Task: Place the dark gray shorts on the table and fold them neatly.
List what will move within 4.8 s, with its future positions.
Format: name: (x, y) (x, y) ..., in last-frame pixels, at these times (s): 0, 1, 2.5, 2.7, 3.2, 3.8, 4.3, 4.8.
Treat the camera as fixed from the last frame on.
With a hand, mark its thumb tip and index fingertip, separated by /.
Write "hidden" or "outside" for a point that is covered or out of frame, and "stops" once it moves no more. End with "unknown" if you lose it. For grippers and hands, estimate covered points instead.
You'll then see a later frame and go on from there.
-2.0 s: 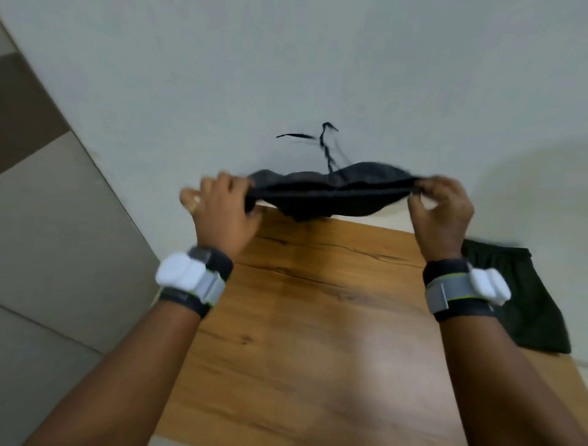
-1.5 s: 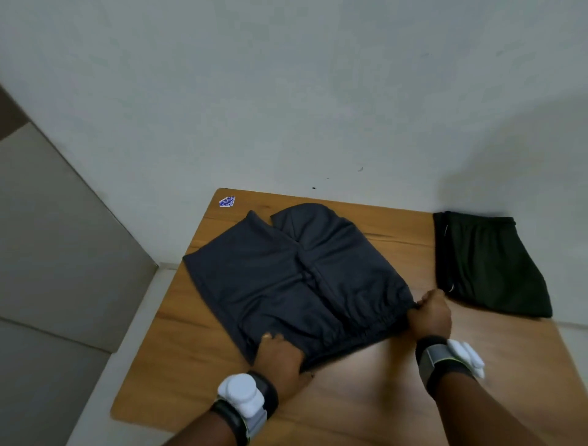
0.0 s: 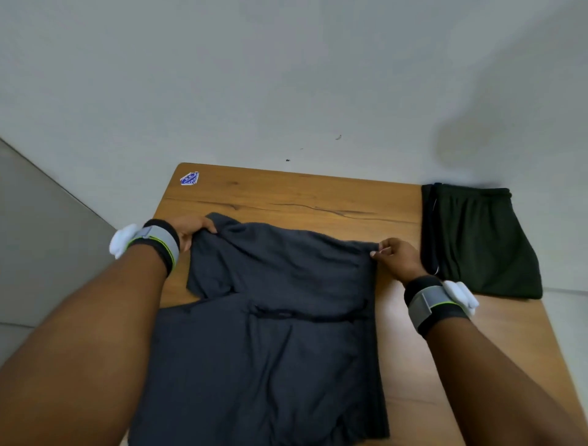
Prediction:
dark gray shorts: (266, 322) (281, 292) (290, 282) (289, 284) (299, 289) (304, 296) (301, 312) (307, 309)
left hand: (216, 233)/(219, 233) (237, 182)/(236, 193) (208, 234)/(200, 240) (197, 239)/(191, 242) (234, 239)/(225, 220) (270, 294)/(259, 261) (247, 353)/(239, 306) (261, 214)/(276, 189)
right hand: (372, 257)/(379, 256) (365, 246)/(377, 238) (352, 276)/(362, 262) (353, 277)/(363, 267) (355, 284)/(365, 270) (357, 337)/(367, 302) (360, 336)/(372, 313) (396, 249)/(393, 239)

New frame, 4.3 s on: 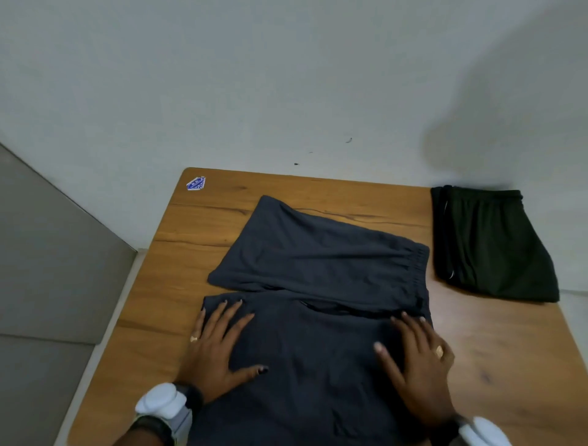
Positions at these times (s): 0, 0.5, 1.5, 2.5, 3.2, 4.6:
dark gray shorts: (317, 320) (321, 316) (332, 275) (333, 294) (326, 295) (335, 350)
left hand: (263, 363)/(252, 314) (271, 219)/(286, 193) (252, 332)/(240, 326) (295, 241)/(289, 213) (273, 189)/(271, 182) (209, 417)/(218, 412)
right hand: (380, 344)/(390, 319) (410, 253)/(405, 243) (404, 293)/(412, 295) (399, 256)/(403, 246) (424, 226)/(418, 215) (465, 391)/(467, 372)

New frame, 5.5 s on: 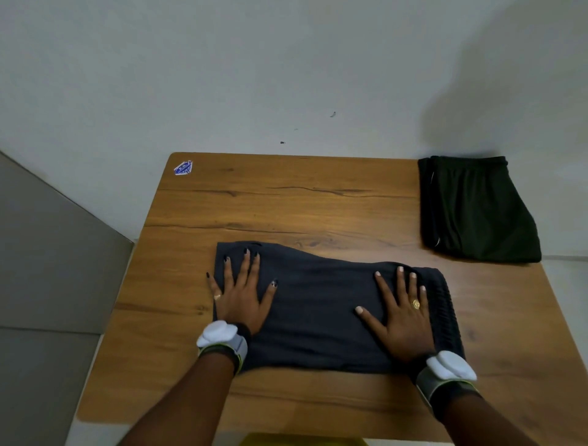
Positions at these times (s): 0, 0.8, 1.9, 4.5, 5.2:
dark gray shorts: (331, 313) (329, 316) (332, 323) (243, 331) (240, 327)
left hand: (272, 283)/(254, 258) (285, 344)/(268, 309) (230, 296)/(242, 290) (217, 291)/(221, 288) (238, 311)/(236, 284)
right hand: (363, 307)/(381, 272) (334, 338)/(348, 297) (305, 290)/(305, 287) (209, 317)/(212, 303) (238, 309)/(238, 279)

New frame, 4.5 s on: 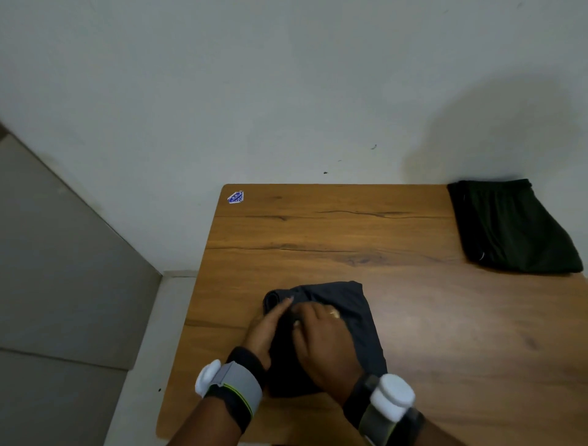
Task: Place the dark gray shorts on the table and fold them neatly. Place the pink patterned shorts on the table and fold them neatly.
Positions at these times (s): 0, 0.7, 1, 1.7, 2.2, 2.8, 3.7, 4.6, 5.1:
dark gray shorts: (322, 337) (314, 337) (311, 340) (401, 319) (537, 322) (567, 316) hidden hidden hidden
left hand: (290, 302)/(291, 300) (311, 320)/(303, 297) (301, 337)/(288, 307) (387, 323)/(374, 289) (540, 353)/(495, 306) (579, 344)/(529, 293) (334, 368)/(321, 338) outside outside
right hand: (295, 322)/(292, 310) (310, 319)/(306, 291) (306, 341)/(293, 314) (395, 320)/(386, 293) (529, 328)/(516, 297) (556, 323)/(540, 294) (333, 356)/(326, 321) outside outside

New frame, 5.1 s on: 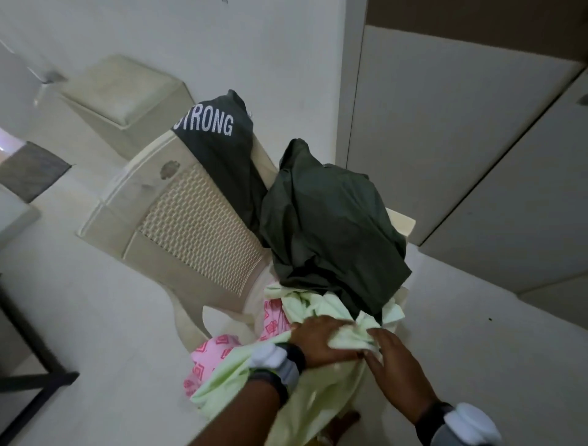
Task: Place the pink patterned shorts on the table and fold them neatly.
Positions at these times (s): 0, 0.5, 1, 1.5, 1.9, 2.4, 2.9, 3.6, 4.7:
pink patterned shorts: (219, 354) (272, 310) (284, 286) outside hidden hidden hidden hidden hidden
light green garment: (294, 372) (304, 378) (331, 407) (331, 407) hidden hidden hidden hidden hidden
left hand: (362, 348)/(353, 321) (261, 322)/(255, 323) (356, 252)/(333, 239) (522, 329)/(525, 306) outside outside outside outside outside
right hand: (364, 352)/(366, 330) (365, 375)/(362, 351) (348, 370)/(353, 328) outside unknown

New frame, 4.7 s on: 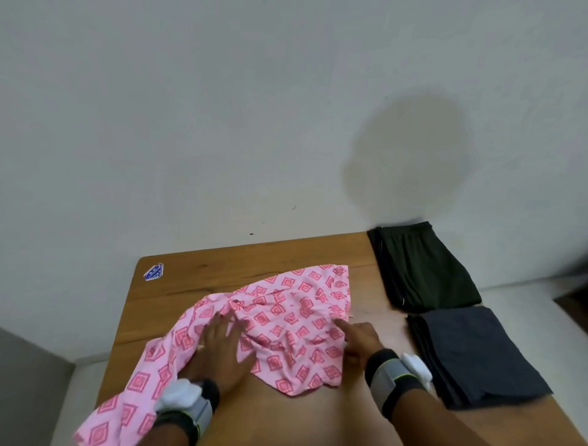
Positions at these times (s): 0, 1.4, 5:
pink patterned shorts: (248, 326) (297, 343) (287, 331)
left hand: (256, 360)/(246, 331) (232, 319)/(229, 318) (309, 333)/(313, 318)
right hand: (332, 322)/(339, 333) (313, 349)/(331, 321) (298, 328)/(302, 305)

